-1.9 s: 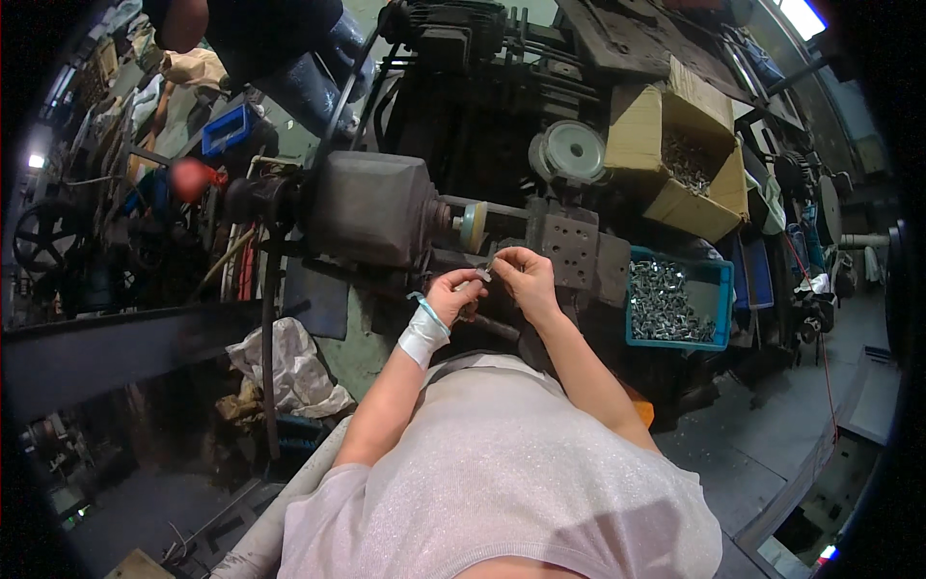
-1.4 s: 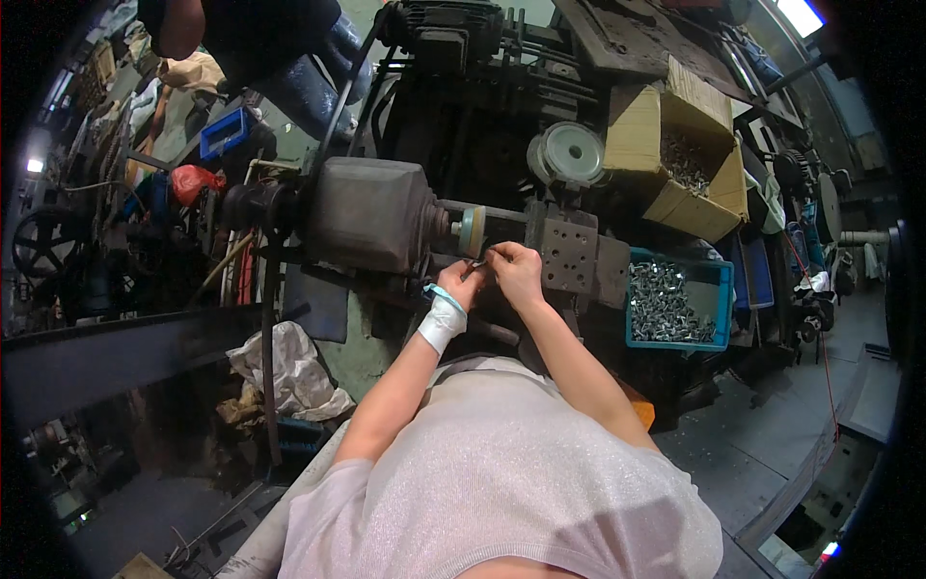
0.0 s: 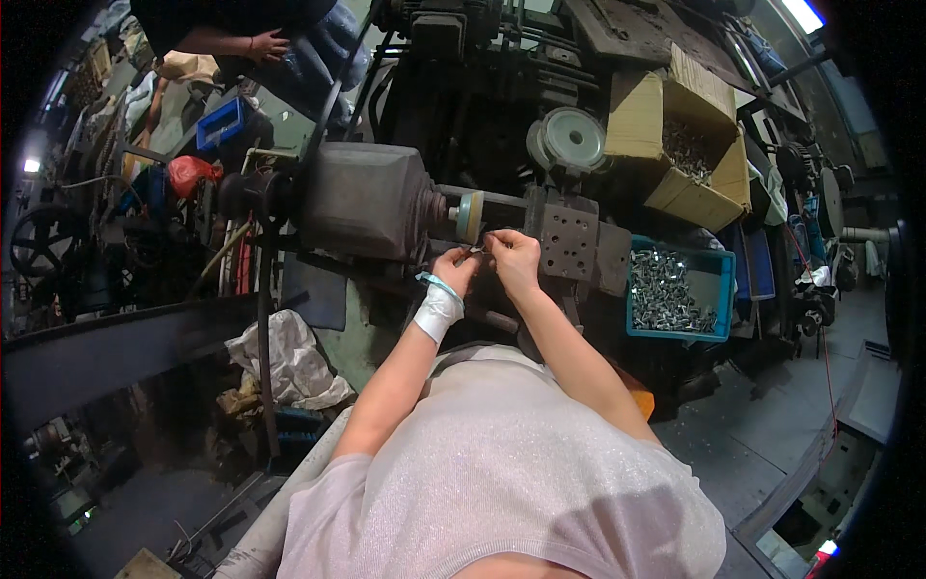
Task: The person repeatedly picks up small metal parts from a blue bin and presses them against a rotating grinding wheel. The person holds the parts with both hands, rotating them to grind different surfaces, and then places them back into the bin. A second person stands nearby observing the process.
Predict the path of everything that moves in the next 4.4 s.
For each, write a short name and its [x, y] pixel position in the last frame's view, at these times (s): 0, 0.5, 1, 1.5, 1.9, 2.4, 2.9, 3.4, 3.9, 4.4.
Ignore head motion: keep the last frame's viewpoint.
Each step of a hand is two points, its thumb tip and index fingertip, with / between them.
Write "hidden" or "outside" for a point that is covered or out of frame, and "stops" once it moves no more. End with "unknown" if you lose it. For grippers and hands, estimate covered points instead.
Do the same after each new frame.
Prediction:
left hand: [479, 254]/[478, 259] [476, 250]/[476, 254] [449, 252]/[468, 256] [474, 268]/[475, 268] [474, 251]/[476, 256] [475, 250]/[477, 252] [472, 259]/[475, 263] [476, 250]/[476, 255] [478, 253]/[479, 258] [459, 262]/[475, 263]
right hand: [487, 236]/[486, 236] [485, 232]/[483, 231] [468, 279]/[468, 274] [485, 259]/[485, 257] [485, 237]/[485, 236] [485, 235]/[485, 232] [491, 252]/[488, 246] [487, 236]/[486, 231] [493, 240]/[491, 237] [475, 286]/[473, 282]

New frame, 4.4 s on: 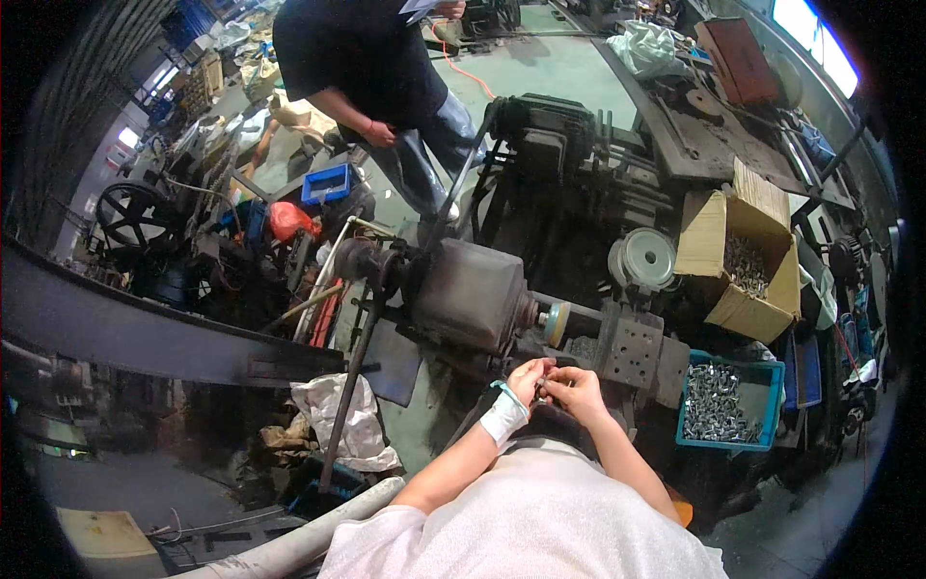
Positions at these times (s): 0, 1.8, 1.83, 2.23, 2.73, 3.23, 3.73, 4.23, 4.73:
small metal part: [541, 382] [552, 351] [552, 351] [553, 349] [558, 354] [558, 352] [553, 349] [560, 356] hidden
right hand: [550, 382]/[549, 379] [564, 346]/[563, 346] [564, 345]/[563, 345] [566, 339]/[566, 336] [572, 349]/[569, 349] [568, 347]/[566, 350] [566, 340]/[565, 341] [572, 346]/[569, 348] [548, 382]/[548, 375]

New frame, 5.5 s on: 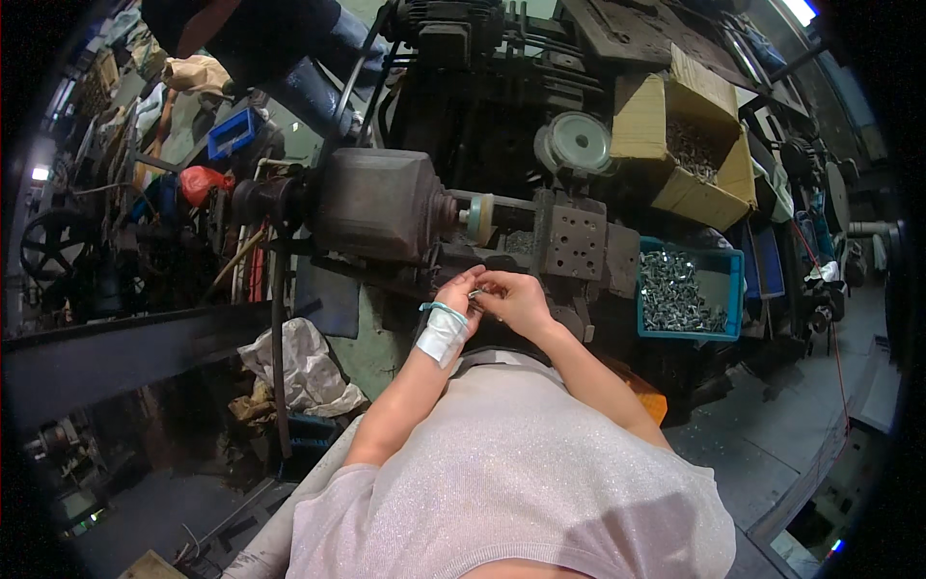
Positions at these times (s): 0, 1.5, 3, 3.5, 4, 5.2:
small metal part: [473, 294] [485, 252] [500, 265] [497, 269] [493, 262] [485, 252]
left hand: [470, 272]/[481, 268] [483, 252]/[485, 252] [488, 267]/[492, 275] [495, 274]/[493, 274] [493, 270]/[492, 267] [487, 254]/[489, 256]
right hand: [482, 296]/[482, 285] [498, 243]/[498, 244] [512, 260]/[507, 257] [505, 263]/[503, 264] [502, 257]/[502, 255] [499, 243]/[499, 242]

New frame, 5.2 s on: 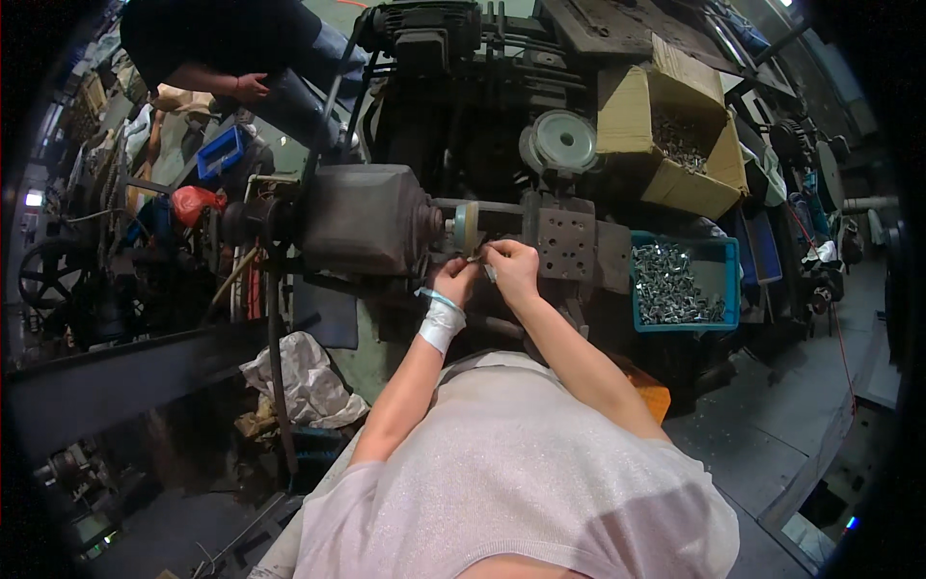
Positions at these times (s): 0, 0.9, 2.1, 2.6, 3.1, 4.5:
left hand: [477, 261]/[479, 262] [454, 286]/[456, 265] [476, 262]/[476, 261] [474, 258]/[474, 254] [470, 267]/[476, 276] [463, 286]/[467, 280]
right hand: [487, 249]/[488, 248] [488, 284]/[487, 288] [485, 248]/[487, 248] [484, 245]/[485, 244] [490, 262]/[488, 257] [574, 215]/[574, 219]

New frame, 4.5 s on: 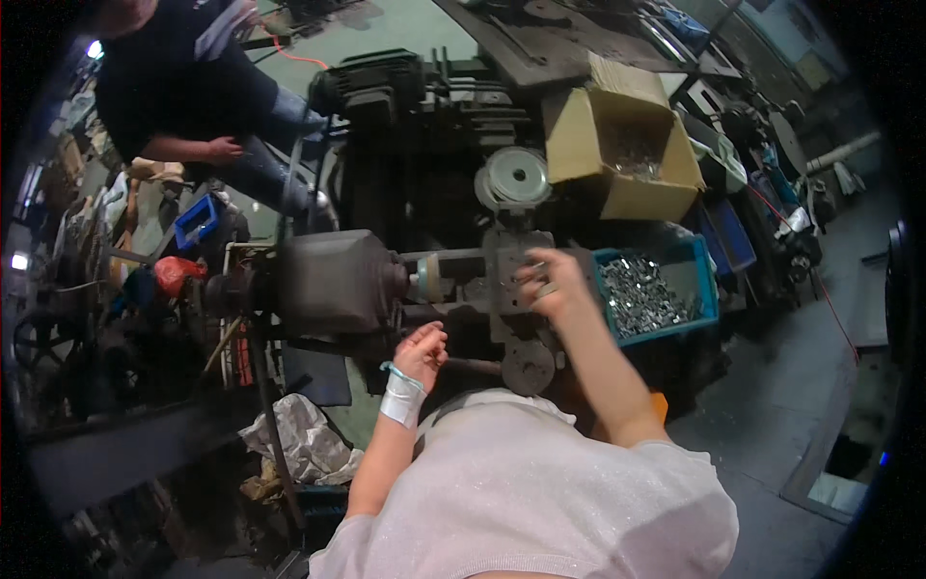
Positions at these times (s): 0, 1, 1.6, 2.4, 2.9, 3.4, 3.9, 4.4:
small metal part: hidden hidden [460, 326] [462, 324] [462, 328] [455, 319] [444, 302] [446, 300]
left hand: [437, 333]/[441, 327] [447, 326]/[454, 315] [458, 333]/[458, 325] [463, 334]/[462, 326] [462, 335]/[463, 329] [455, 324]/[461, 325] [446, 302]/[451, 305] [448, 302]/[452, 304]
right hand: [533, 250]/[534, 254] [459, 340]/[460, 334] [466, 322]/[464, 320] [467, 321]/[465, 320] [466, 319]/[465, 319] [461, 309]/[460, 310] [453, 289]/[455, 288] [454, 288]/[455, 286]

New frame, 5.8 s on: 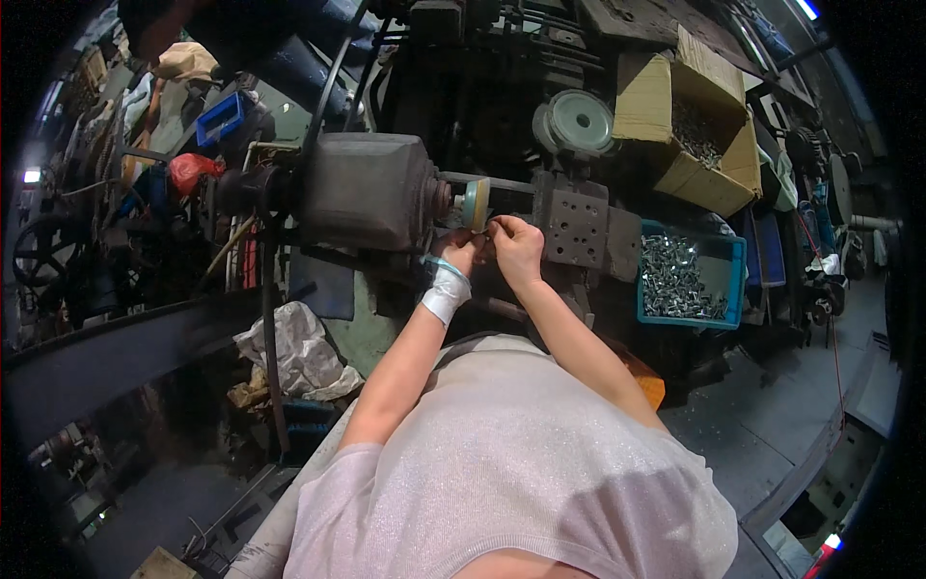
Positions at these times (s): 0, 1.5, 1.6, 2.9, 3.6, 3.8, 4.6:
left hand: [481, 235]/[485, 235] [488, 278]/[488, 270] [485, 277]/[486, 269] [488, 284]/[488, 280] [491, 285]/[491, 281] [491, 286]/[490, 281] [486, 280]/[486, 278]
right hand: [494, 225]/[494, 223] [714, 172]/[713, 170] [727, 176]/[728, 174] [651, 275]/[672, 264] stops

